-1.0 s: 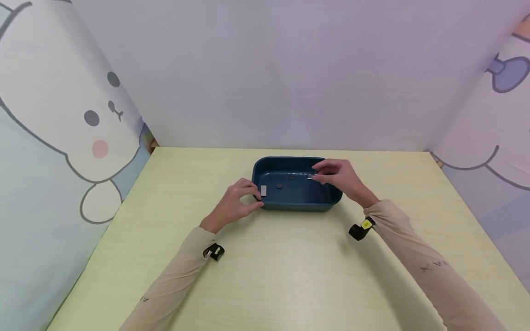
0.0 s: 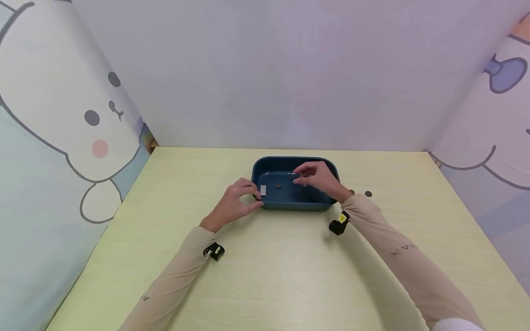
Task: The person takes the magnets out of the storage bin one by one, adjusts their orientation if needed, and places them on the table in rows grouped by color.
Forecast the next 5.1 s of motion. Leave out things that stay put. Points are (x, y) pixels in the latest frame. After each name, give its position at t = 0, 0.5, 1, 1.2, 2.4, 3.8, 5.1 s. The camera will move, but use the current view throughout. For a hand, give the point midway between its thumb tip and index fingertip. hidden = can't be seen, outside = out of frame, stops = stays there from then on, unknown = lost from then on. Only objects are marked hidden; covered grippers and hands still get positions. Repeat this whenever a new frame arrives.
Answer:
small round black magnet: (279, 186) (279, 186) (279, 186) (279, 186) (276, 187) (285, 183) (309, 183)
right hand: (296, 178) (286, 181) (282, 184) (282, 186) (275, 187) (284, 183) (310, 184)

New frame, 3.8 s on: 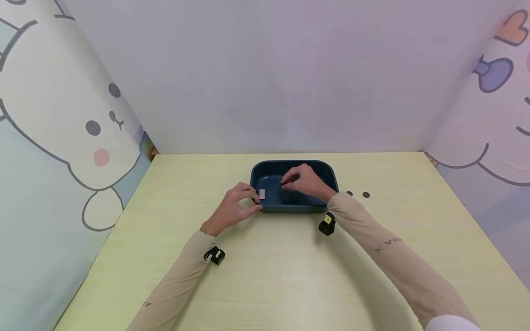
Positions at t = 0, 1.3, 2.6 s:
small round black magnet: (283, 186) (306, 184) (336, 184)
right hand: (283, 186) (308, 186) (337, 185)

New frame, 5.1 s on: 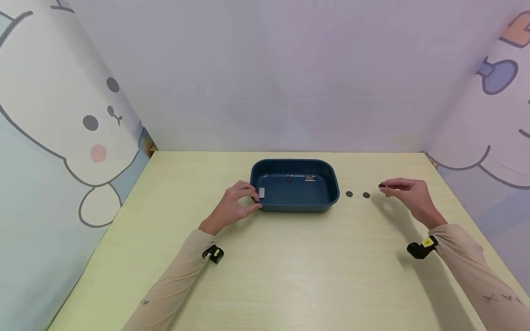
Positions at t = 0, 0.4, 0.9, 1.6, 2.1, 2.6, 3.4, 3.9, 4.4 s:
small round black magnet: (382, 186) (381, 188) (379, 192) (378, 194) stops
right hand: (387, 188) (385, 189) (384, 194) (383, 196) (382, 197) (384, 198) (375, 181) (365, 176) (358, 174)

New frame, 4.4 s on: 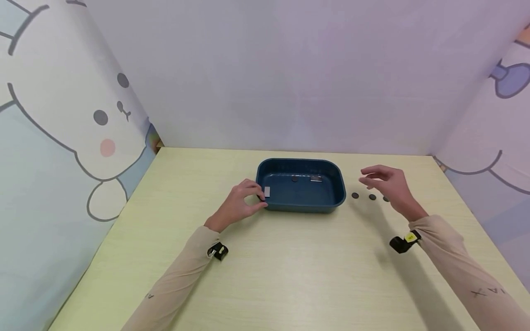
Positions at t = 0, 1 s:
right hand: (365, 176) (339, 171)

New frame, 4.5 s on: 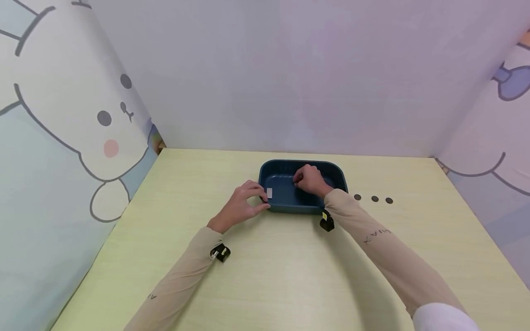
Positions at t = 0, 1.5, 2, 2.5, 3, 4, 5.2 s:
small round black magnet: (295, 183) (296, 189) (299, 184) (303, 181) (309, 180) (324, 180) (351, 185)
right hand: (296, 183) (297, 189) (299, 184) (304, 184) (311, 183) (326, 182) (353, 187)

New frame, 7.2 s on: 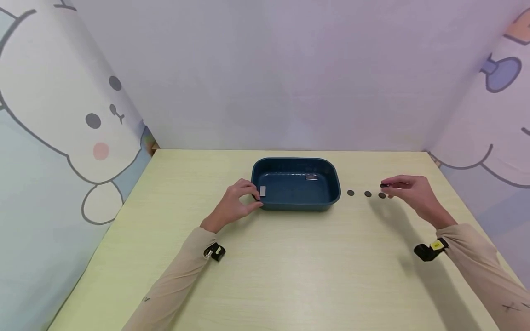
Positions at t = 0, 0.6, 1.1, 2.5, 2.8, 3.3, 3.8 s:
small round black magnet: (384, 185) (391, 186) (397, 187) (397, 192) stops
right hand: (387, 187) (395, 186) (400, 189) (401, 194) stops

